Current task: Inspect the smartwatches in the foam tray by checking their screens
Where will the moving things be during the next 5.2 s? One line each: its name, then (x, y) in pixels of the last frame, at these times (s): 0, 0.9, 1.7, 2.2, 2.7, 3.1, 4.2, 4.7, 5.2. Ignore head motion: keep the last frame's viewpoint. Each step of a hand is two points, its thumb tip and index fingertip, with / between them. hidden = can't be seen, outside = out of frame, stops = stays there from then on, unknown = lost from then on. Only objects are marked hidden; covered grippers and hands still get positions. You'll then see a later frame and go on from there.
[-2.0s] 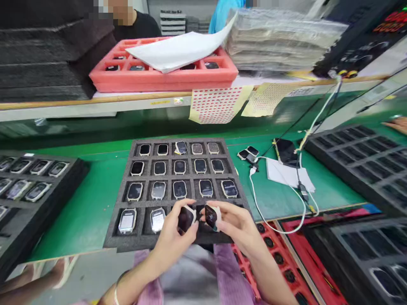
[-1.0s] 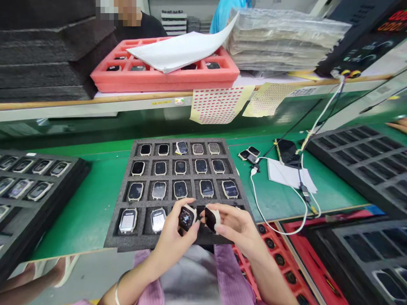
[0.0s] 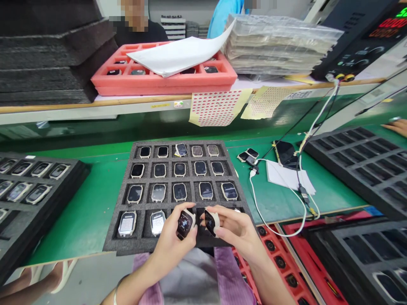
left hand: (192, 227)/(194, 206) (191, 226)/(191, 205) (187, 215)/(191, 201) (193, 222)/(193, 202) (192, 230)/(194, 215) (193, 230)/(194, 211) (191, 232)/(193, 214) (190, 228)/(190, 212) (192, 222)/(192, 200)
right hand: (215, 229)/(208, 209) (215, 228)/(207, 208) (218, 215)/(210, 196) (217, 216)/(211, 194) (218, 231)/(215, 215) (218, 231)/(210, 211) (218, 233)/(208, 214) (218, 231)/(208, 212) (219, 217)/(208, 203)

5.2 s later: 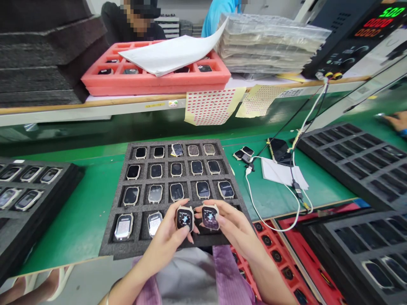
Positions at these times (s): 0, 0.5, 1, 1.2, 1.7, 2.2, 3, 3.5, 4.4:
silver square smartwatch: (184, 219) (186, 220) (182, 222) (182, 227) (182, 227) (182, 227) (181, 226) (182, 226) (188, 222)
silver square smartwatch: (210, 217) (210, 217) (207, 213) (207, 225) (209, 225) (210, 227) (209, 225) (209, 224) (211, 217)
left hand: (189, 222)/(189, 200) (185, 217)/(189, 200) (193, 226)/(190, 205) (190, 231)/(192, 213) (189, 232)/(190, 214) (188, 231)/(190, 216) (188, 231)/(190, 215) (190, 230)/(191, 210) (185, 218)/(194, 204)
right hand: (216, 215)/(205, 202) (213, 215)/(204, 197) (215, 214)/(206, 192) (211, 230)/(205, 211) (213, 235)/(208, 215) (214, 237)/(209, 216) (212, 234)/(208, 214) (211, 231)/(205, 212) (213, 214)/(207, 196)

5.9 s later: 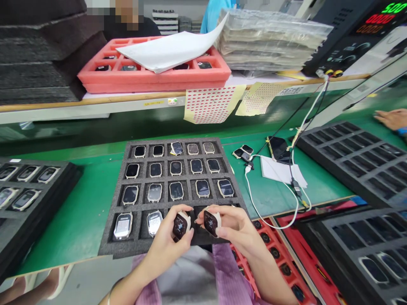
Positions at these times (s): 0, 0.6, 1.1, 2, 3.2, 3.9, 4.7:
left hand: (188, 229)/(190, 210) (189, 231)/(191, 212) (188, 230)/(190, 211) (193, 227)/(190, 207) (185, 220)/(189, 201) (190, 218)/(191, 202) (197, 230)/(190, 198)
right hand: (218, 231)/(210, 208) (216, 235)/(209, 213) (215, 235)/(208, 213) (214, 233)/(208, 212) (212, 215)/(207, 195) (223, 216)/(220, 209) (227, 219)/(227, 218)

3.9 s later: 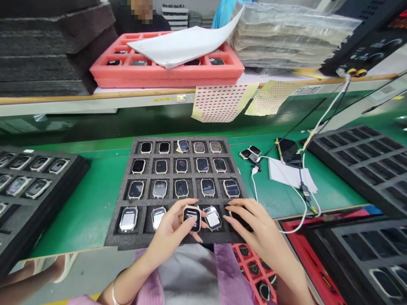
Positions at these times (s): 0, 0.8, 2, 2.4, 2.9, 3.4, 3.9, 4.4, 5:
silver square smartwatch: (237, 217) (239, 224) (238, 218) (236, 219) (244, 229) (246, 230) (239, 219) (233, 215) (232, 213)
left hand: (196, 217)/(197, 201) (202, 229)/(196, 197) (205, 223)/(201, 207) (202, 224)/(200, 209) unknown
right hand: (229, 217)/(225, 210) (233, 221)/(233, 220) (247, 225)/(233, 201) (242, 227)/(228, 203) (250, 240)/(232, 209) (251, 242)/(234, 210) (247, 222)/(233, 198) (241, 213)/(227, 193) (241, 215)/(230, 192)

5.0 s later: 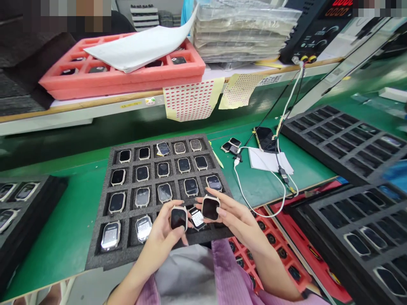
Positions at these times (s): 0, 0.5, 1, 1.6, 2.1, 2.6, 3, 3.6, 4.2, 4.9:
silver square smartwatch: (179, 219) (175, 223) (175, 225) (174, 226) (173, 225) (173, 225) (181, 218) (181, 219) (175, 224) (175, 222)
silver square smartwatch: (211, 208) (212, 214) (212, 215) (213, 216) (214, 215) (213, 216) (213, 212) (213, 211) (213, 214) (213, 216)
left hand: (184, 223)/(182, 203) (185, 224)/(180, 212) (186, 227)/(182, 214) (185, 228)/(181, 216) (183, 226)/(180, 213) (185, 225)/(179, 211) (178, 218)/(183, 202) (182, 220)/(185, 203) (186, 226)/(183, 211) (185, 225)/(183, 208)
right hand: (218, 208)/(207, 187) (216, 221)/(209, 201) (216, 222)/(207, 203) (218, 222)/(207, 202) (217, 221)/(208, 201) (218, 220)/(208, 200) (217, 211)/(208, 189) (215, 210)/(206, 190) (219, 219)/(211, 200) (217, 220)/(208, 201)

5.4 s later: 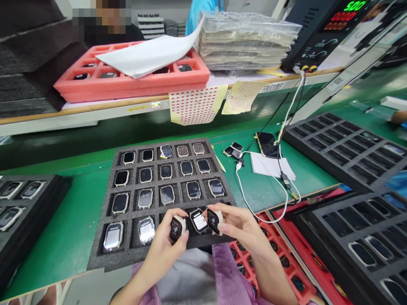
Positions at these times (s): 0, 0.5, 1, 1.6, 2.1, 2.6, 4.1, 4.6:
silver square smartwatch: (177, 228) (178, 229) (177, 228) (181, 222) (183, 222) (183, 222) (182, 219) (179, 220)
silver square smartwatch: (216, 187) (216, 187) (216, 187) (216, 187) (216, 187) (216, 187) (215, 190) (214, 204)
left hand: (187, 230)/(185, 215) (187, 231)/(185, 216) (187, 230)/(184, 216) (184, 224)/(185, 203) (182, 222)/(187, 203) (183, 224)/(187, 203) (192, 230)/(185, 199) (188, 223)/(182, 201)
right hand: (218, 226)/(209, 207) (218, 227)/(210, 208) (219, 227)/(210, 207) (218, 212)/(208, 193) (218, 212)/(209, 191) (212, 223)/(207, 192) (211, 190)/(211, 187) (223, 201)/(206, 183)

